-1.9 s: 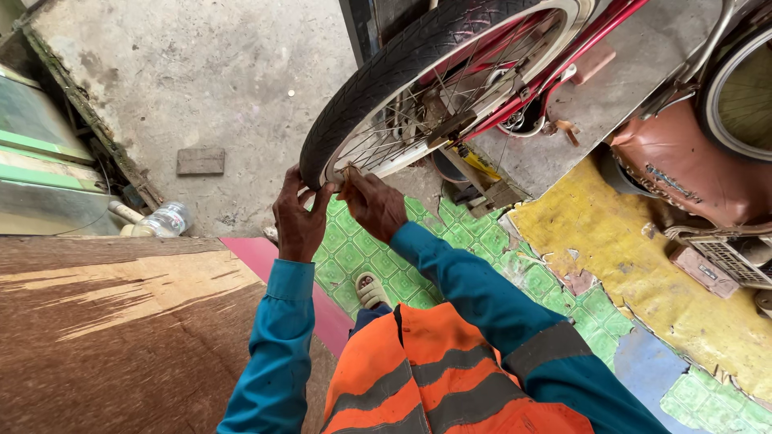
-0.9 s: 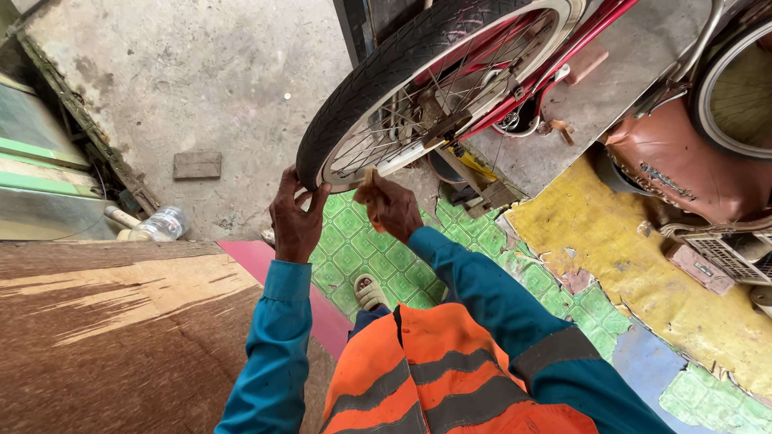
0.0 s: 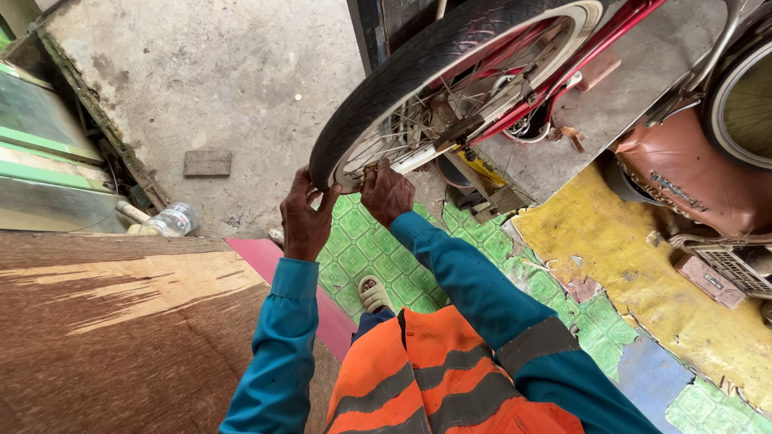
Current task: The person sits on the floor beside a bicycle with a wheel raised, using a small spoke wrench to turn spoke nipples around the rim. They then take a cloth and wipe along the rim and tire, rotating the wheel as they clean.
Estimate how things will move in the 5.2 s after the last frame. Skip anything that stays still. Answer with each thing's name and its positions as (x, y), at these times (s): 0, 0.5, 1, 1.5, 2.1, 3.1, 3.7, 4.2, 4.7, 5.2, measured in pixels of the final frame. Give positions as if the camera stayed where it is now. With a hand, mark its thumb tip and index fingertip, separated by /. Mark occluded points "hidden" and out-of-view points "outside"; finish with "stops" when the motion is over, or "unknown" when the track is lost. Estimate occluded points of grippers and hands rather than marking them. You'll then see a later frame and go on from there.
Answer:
orange and beige cloth: (368, 178) (358, 202) (383, 203) (361, 197) (389, 177) (360, 198) (365, 198) (359, 197) (383, 186) (382, 204)
left hand: (339, 185)/(324, 167) (338, 184)/(324, 168) (337, 183)/(320, 163) (339, 185)/(318, 161) (336, 182)/(319, 161) (338, 177)/(316, 149) (338, 171)/(313, 142) (338, 170)/(312, 139) (339, 170)/(315, 141) (337, 183)/(297, 144)
right hand: (370, 169)/(375, 169) (358, 167)/(358, 168) (393, 177)/(390, 177) (355, 169)/(356, 167) (398, 149)/(392, 153) (352, 161)/(355, 168) (357, 176)/(363, 177) (355, 163)/(355, 163) (385, 151)/(383, 156) (375, 176)/(376, 176)

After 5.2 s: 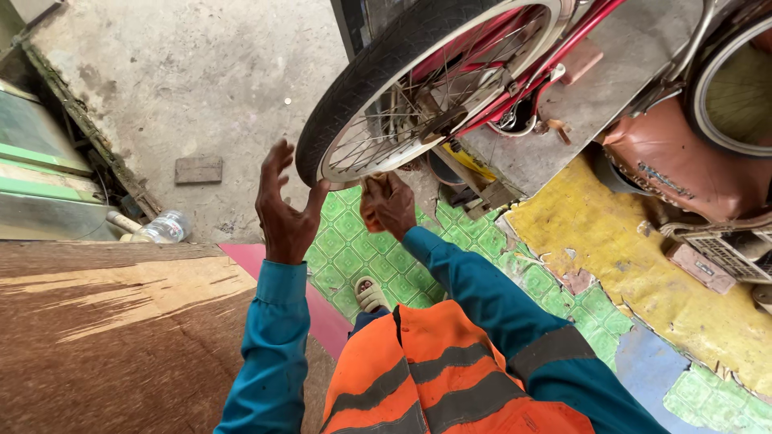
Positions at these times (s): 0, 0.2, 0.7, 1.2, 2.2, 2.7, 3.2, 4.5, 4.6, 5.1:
orange and beige cloth: (373, 201) (364, 191) (343, 194) (366, 177) (350, 195) (385, 187) (341, 198) (346, 203) (342, 199) (358, 192)
left hand: (326, 180)/(285, 143) (324, 183)/(298, 158) (321, 176)/(300, 154) (321, 174)/(297, 147) (325, 170)/(301, 144) (326, 182)/(297, 154) stops
right hand: (365, 174)/(367, 174) (360, 169)/(359, 166) (338, 162)/(341, 163) (375, 154)/(373, 158) (352, 157)/(353, 164) (392, 160)/(392, 159) (339, 162)/(339, 161) (347, 173)/(341, 173) (340, 167)/(336, 166) (360, 170)/(355, 162)

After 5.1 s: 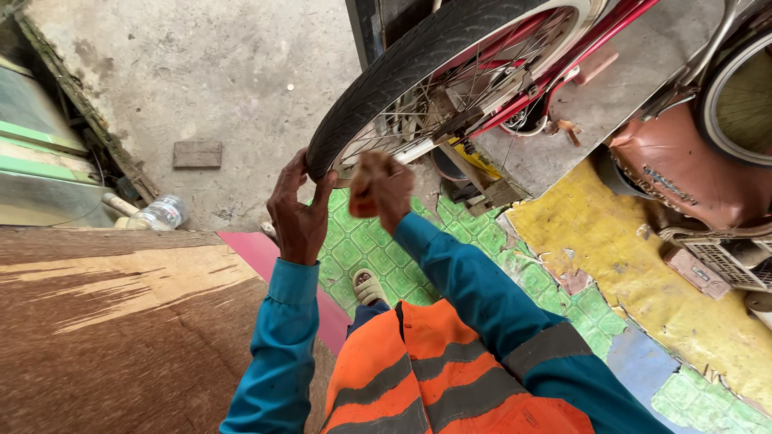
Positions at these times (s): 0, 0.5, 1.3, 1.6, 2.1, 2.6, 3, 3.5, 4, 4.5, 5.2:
orange and beige cloth: (363, 188) (344, 194) (348, 193) (349, 191) (355, 207) (359, 181) (347, 185) (365, 184) (345, 174) (383, 149) (346, 171)
right hand: (366, 166)/(360, 157) (348, 156)/(344, 162) (343, 156)/(342, 154) (350, 161)/(352, 163) (362, 177)/(362, 177) (364, 156)/(361, 155) (343, 164)/(340, 163) (368, 158)/(364, 156) (344, 181)/(342, 158) (379, 151)/(378, 147) (348, 179)/(343, 169)

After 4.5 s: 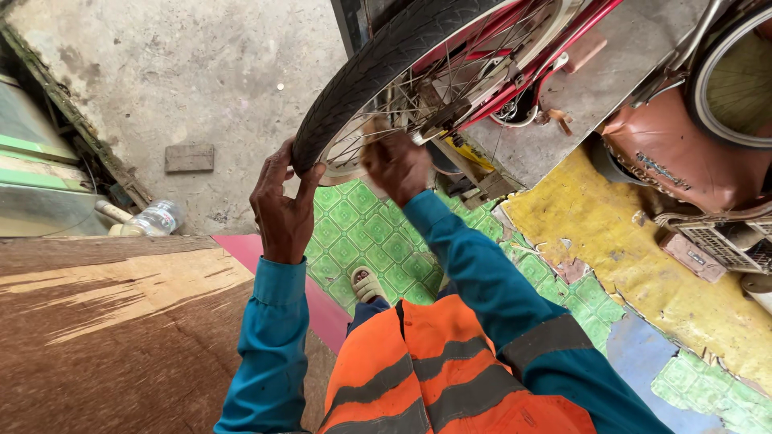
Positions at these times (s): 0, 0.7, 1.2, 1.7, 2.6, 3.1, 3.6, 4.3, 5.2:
orange and beige cloth: (374, 145) (337, 169) (349, 174) (347, 188) (341, 199) (336, 187) (359, 173) (339, 189) (340, 188)
right hand: (370, 147)/(368, 142) (340, 176)/(335, 166) (348, 172)/(347, 164) (341, 160)/(337, 159) (343, 172)/(345, 171) (335, 162)/(329, 158) (376, 145)/(367, 153) (342, 162)/(336, 162) (342, 166)/(345, 165)

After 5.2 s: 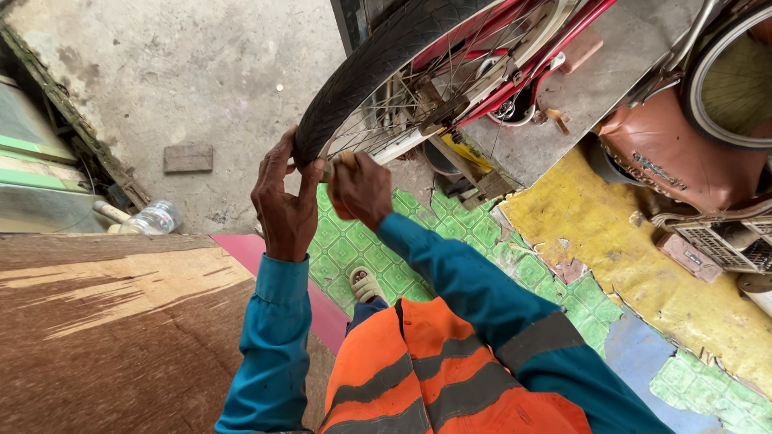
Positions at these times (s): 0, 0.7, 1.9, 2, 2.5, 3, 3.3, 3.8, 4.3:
bicycle wheel with black tire: (421, 71) (425, 69) (421, 75) (421, 75) (431, 78) (431, 67) (424, 79) (426, 89) (426, 89)
orange and beige cloth: (339, 186) (331, 167) (340, 178) (334, 167) (373, 171) (382, 137) (395, 165) (407, 192) (421, 199)
left hand: (323, 158)/(294, 127) (319, 152)/(290, 121) (313, 172)/(291, 147) (313, 171)/(291, 145) (316, 167)/(295, 141) (320, 158)/(295, 129) (332, 182)/(294, 162) (370, 182)/(384, 175) (373, 179)/(419, 184)
right hand: (341, 164)/(344, 163) (337, 169)/(335, 162) (346, 187)/(337, 162) (344, 182)/(335, 156) (376, 173)/(369, 158) (389, 140)/(409, 106) (420, 154)/(418, 127) (449, 192)/(443, 170) (436, 212)/(443, 206)

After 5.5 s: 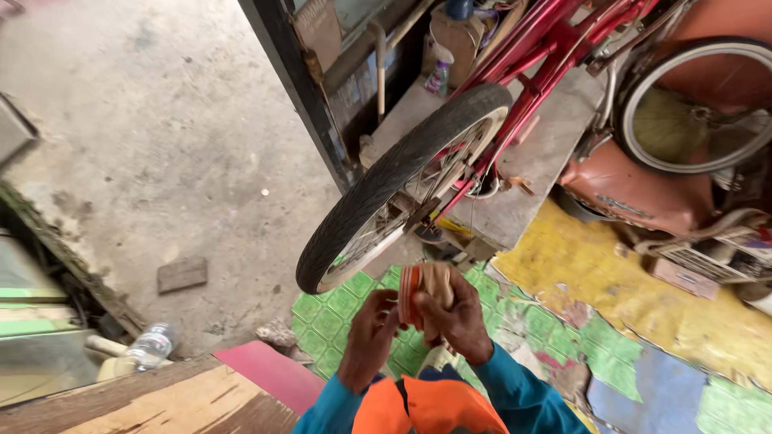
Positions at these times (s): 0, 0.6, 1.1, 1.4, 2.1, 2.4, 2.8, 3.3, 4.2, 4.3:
bicycle wheel with black tire: (403, 190) (405, 182) (413, 179) (419, 171) (410, 172) (411, 175) (400, 185) (407, 179) (414, 176) (416, 176)
orange and beige cloth: (423, 293) (365, 228) (368, 237) (363, 248) (379, 246) (386, 244) (394, 243) (369, 268) (331, 304) hidden
left hand: (400, 309)/(401, 301) (330, 253)/(315, 232) (351, 239)/(332, 217) (367, 224)/(344, 205) (367, 213)/(343, 194) (379, 199)/(353, 186) (341, 245)/(316, 200) (354, 238)/(328, 223) (380, 215)/(347, 203) (385, 210)/(353, 202)
right hand: (424, 291)/(435, 277) (358, 241)/(358, 230) (361, 248)/(363, 241) (354, 255)/(357, 238) (351, 261)/(351, 248) (342, 265)/(342, 253) (390, 257)/(391, 239) (344, 289)/(333, 274) (329, 280)/(328, 285) (336, 286)/(342, 275)

